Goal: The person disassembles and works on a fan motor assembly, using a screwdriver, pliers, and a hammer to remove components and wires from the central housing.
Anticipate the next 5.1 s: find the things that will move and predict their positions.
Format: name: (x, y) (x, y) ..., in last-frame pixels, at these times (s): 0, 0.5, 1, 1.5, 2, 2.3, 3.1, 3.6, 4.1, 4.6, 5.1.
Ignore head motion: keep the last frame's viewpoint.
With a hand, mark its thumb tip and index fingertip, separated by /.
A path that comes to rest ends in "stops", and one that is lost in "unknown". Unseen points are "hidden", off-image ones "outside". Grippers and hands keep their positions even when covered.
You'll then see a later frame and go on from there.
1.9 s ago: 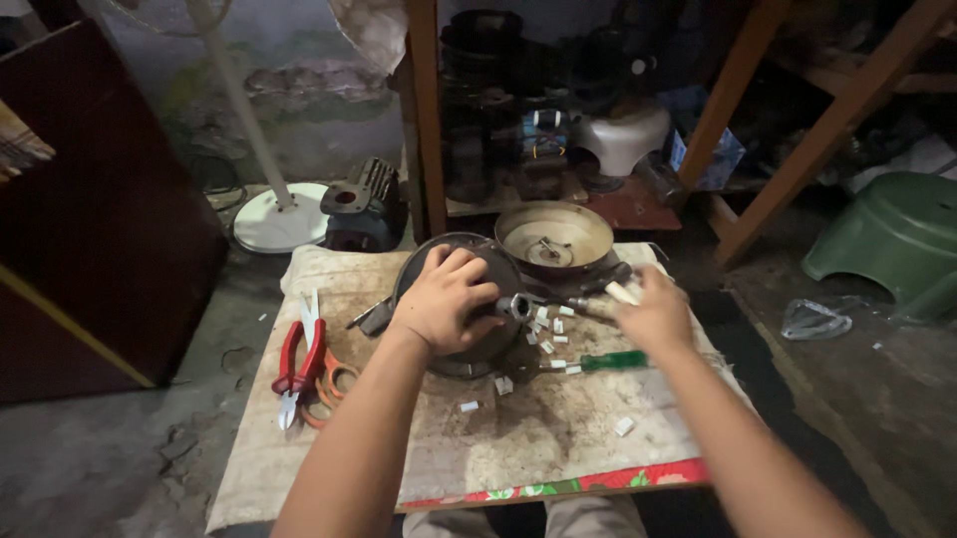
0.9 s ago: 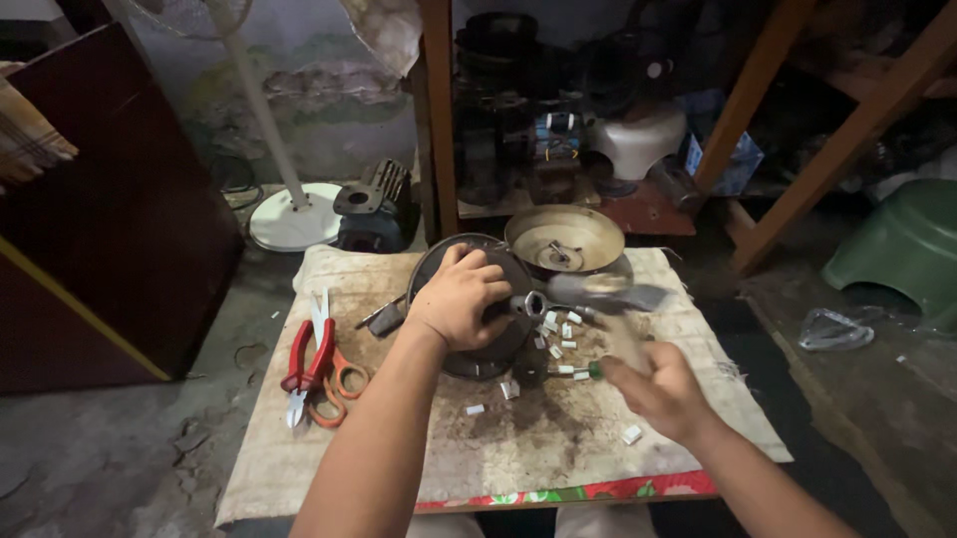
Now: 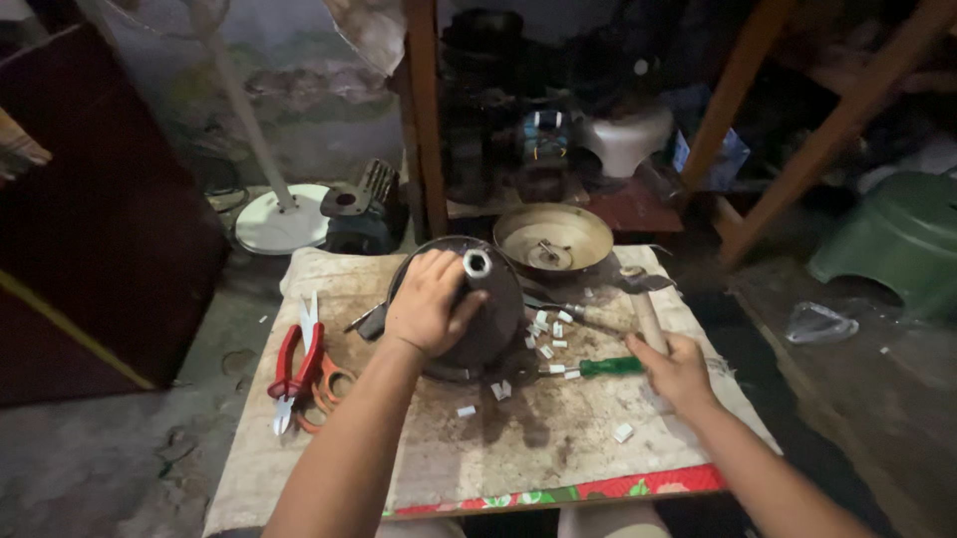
wooden-handled hammer: (648, 318) (644, 312) (679, 306) (705, 311) (657, 349) (650, 352) (659, 321) (678, 326) stops
round dark fan motor housing: (456, 308) (461, 309) (465, 307) (462, 307) (461, 310) (461, 308) (452, 305) (455, 318) (459, 312) (503, 324) (462, 335)
metal tubular socket wrench: (473, 273) (510, 313) (513, 302) (511, 306) (503, 315) (498, 315) (556, 276) (635, 302) (632, 312) (636, 314) (652, 329)
left hand: (483, 296)/(472, 268) (493, 330)/(500, 298) (492, 324)/(505, 294) (490, 325)/(502, 296) (494, 326)/(500, 301) (489, 326)/(497, 301) (564, 312)/(552, 282) (518, 261)/(501, 224) (472, 261)/(434, 243) (528, 250)/(506, 241) (479, 252)/(444, 258)
right hand: (630, 338)/(633, 350) (634, 339)/(637, 351) (637, 337)/(648, 360) (675, 370)/(678, 374) (641, 384)/(655, 401) (632, 382)/(643, 404) (655, 340)/(680, 297) (621, 312)/(636, 292) (628, 338)/(623, 298) (609, 316)/(627, 279) (496, 377)/(487, 324)

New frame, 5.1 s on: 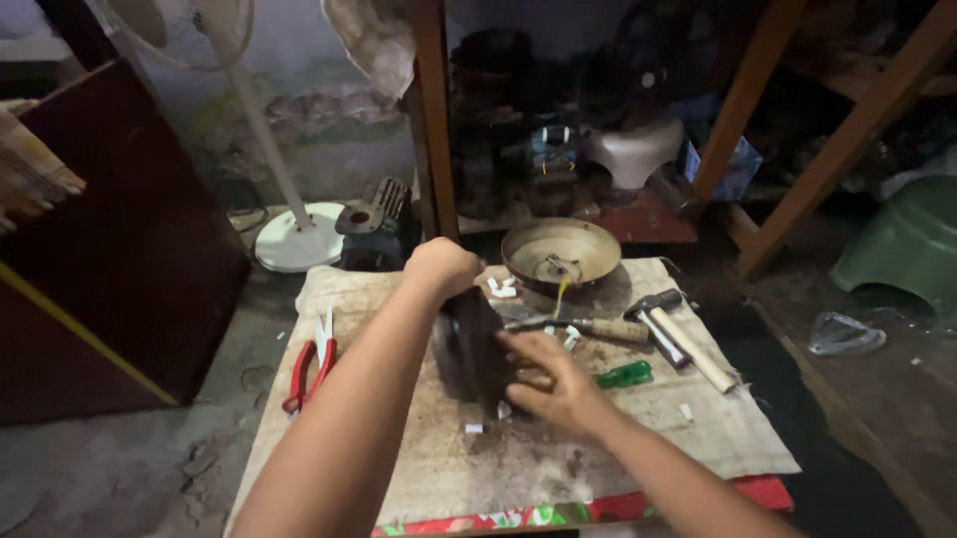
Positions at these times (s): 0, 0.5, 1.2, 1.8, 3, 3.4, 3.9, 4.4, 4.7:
round dark fan motor housing: (471, 344) (464, 343) (499, 347) (519, 348) (490, 343) (500, 341) (503, 349) (509, 345) (511, 348)
left hand: (487, 261)/(453, 267) (454, 263)/(450, 259) (494, 259)/(492, 257) (534, 260)/(520, 255) (485, 252)/(485, 252) (491, 253)/(490, 248) (489, 248)/(487, 241) (503, 249)/(500, 245) (502, 248)/(497, 242)
right hand: (504, 386)/(495, 332) (510, 347)/(523, 336) (537, 371)/(536, 349) (522, 372)/(521, 348) (535, 328)/(543, 330) (530, 315)/(538, 335) (539, 343)/(537, 329) (536, 338)/(534, 328) (535, 344)/(537, 346)

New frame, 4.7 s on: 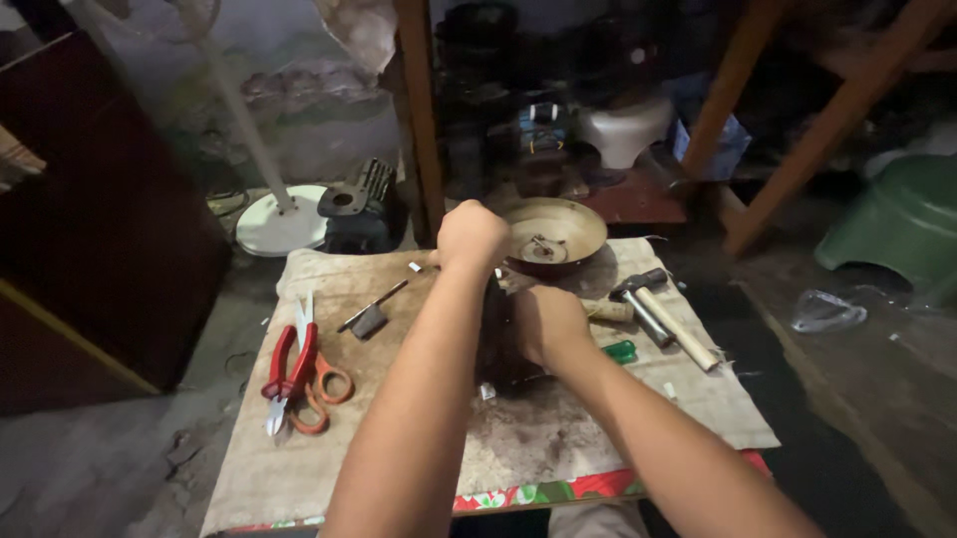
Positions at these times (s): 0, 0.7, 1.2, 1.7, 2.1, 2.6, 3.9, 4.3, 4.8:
wooden-handled hammer: (670, 320) (670, 320) (670, 320) (670, 320) (670, 320) (670, 320) (665, 305) (671, 279) (531, 281)
round dark fan motor housing: (501, 329) (479, 326) (468, 279) (423, 306) (419, 313) stops
metal tubular socket wrench: (648, 318) (648, 318) (648, 318) (642, 297) (642, 303) (531, 243) (459, 268) (466, 264) (457, 263)
left hand: (491, 227)/(487, 221) (433, 216)/(408, 216) (463, 208)/(448, 228) (384, 242)/(365, 258) (404, 250)/(397, 240) (416, 233)/(410, 232) (443, 294)/(439, 272) stops
right hand: (525, 324)/(527, 327) (460, 327)/(446, 281) (527, 233)/(539, 212) (641, 308)/(643, 278) (648, 320)/(646, 271) (529, 225)/(537, 218) (664, 321)/(686, 297) (675, 289)/(691, 299) (537, 314)/(543, 287)

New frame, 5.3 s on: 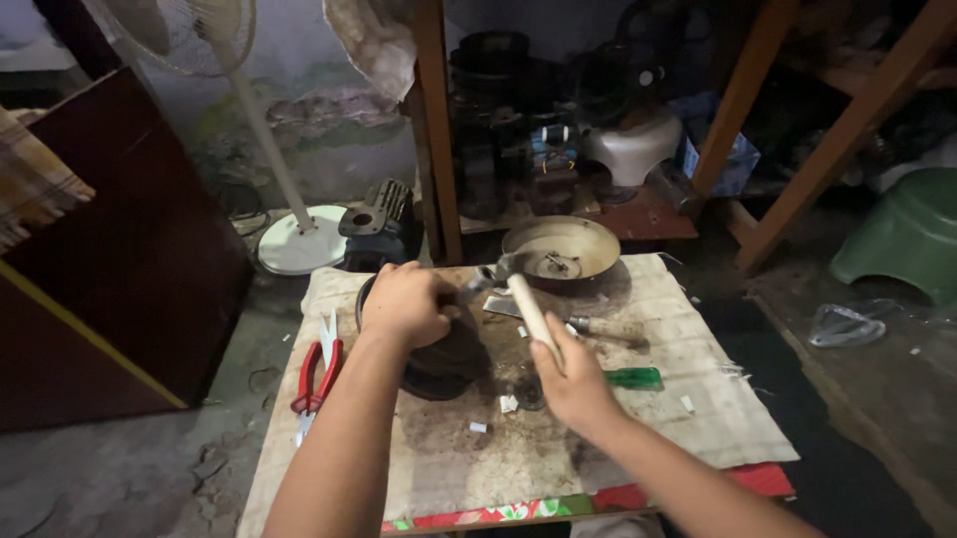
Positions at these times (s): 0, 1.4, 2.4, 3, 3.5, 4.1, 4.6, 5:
wooden-handled hammer: (531, 311) (680, 329) (676, 338) (676, 338) (691, 323) (599, 270) (654, 207) (504, 320)
left hand: (453, 317)/(448, 296) (457, 295)/(454, 280) (463, 313)/(459, 284) (458, 316)/(450, 293) (461, 318)/(453, 292) (457, 316)/(447, 291) stops
right hand: (543, 347)/(550, 303) (643, 354)/(653, 305) (476, 300)/(462, 281) (563, 318)/(589, 286) (694, 339)/(701, 335) (608, 243)/(578, 266) (685, 181)/(641, 200) (498, 315)/(508, 340)

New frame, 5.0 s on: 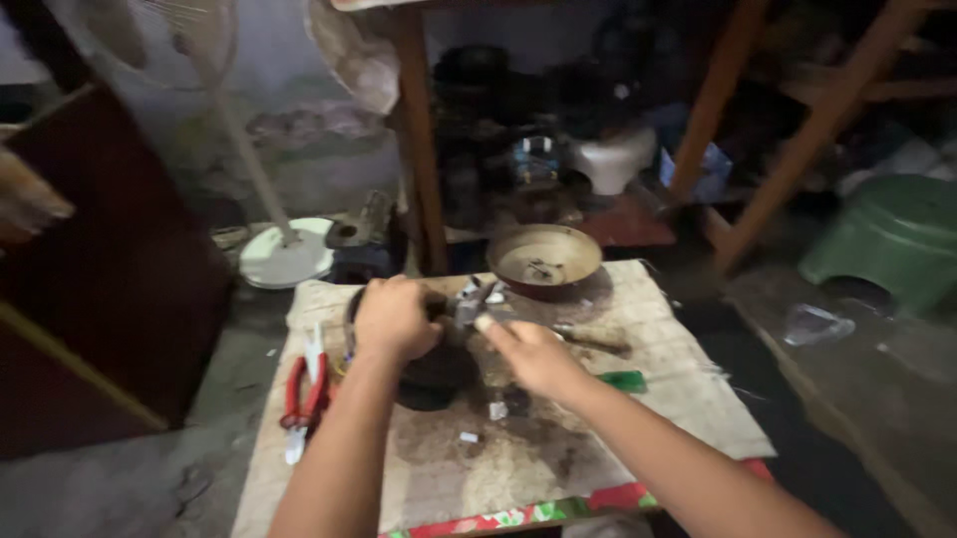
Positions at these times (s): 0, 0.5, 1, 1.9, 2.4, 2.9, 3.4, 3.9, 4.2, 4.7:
wooden-handled hammer: (493, 326) (652, 315) (644, 346) stops
round dark fan motor housing: (422, 347) (419, 350) (418, 352) (420, 343) (455, 367) stops
metal tubular socket wrench: (456, 299) (463, 297) (464, 309) (499, 354) stops
left hand: (439, 325)/(440, 300) (454, 324)/(444, 300) (446, 325)/(446, 302) (425, 295)/(369, 282) (472, 294)/(466, 301) (448, 286)/(443, 277) (447, 278)/(450, 267) (424, 281)/(426, 272) (443, 272)/(446, 266) (439, 273)/(444, 268)
right hand: (487, 322)/(497, 346) (642, 328)/(652, 313) (471, 298)/(476, 290) (523, 327)/(524, 313) (550, 345)/(495, 314) (497, 355)/(487, 332) (482, 331)/(494, 337) (502, 337)/(488, 314) (503, 331)/(504, 323) (500, 342)/(502, 323)

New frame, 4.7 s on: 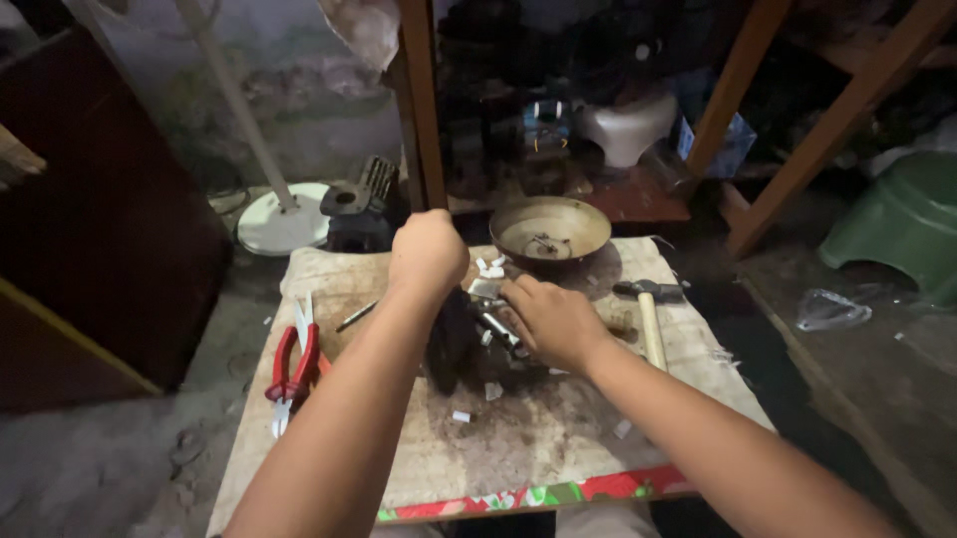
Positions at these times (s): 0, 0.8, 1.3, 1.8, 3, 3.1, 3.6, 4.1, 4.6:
round dark fan motor housing: (452, 335) (468, 333) (470, 332) (464, 341) (499, 318) (497, 319) (478, 326) (483, 322) (466, 329)
left hand: (442, 242)/(448, 236) (459, 242)/(462, 240) (461, 247)/(462, 243) (445, 250)/(446, 250) (518, 239)/(500, 225) (510, 239)/(495, 229) (476, 238)/(472, 230) (484, 243)/(470, 238) (444, 224)/(428, 234)
right hand: (505, 315)/(507, 295) (509, 320)/(512, 311) (492, 324)/(498, 328) (492, 307)/(485, 297) (509, 325)/(497, 314) (511, 323)/(496, 307) (500, 320)/(495, 297) (507, 313)/(502, 303) (546, 397)/(520, 370)

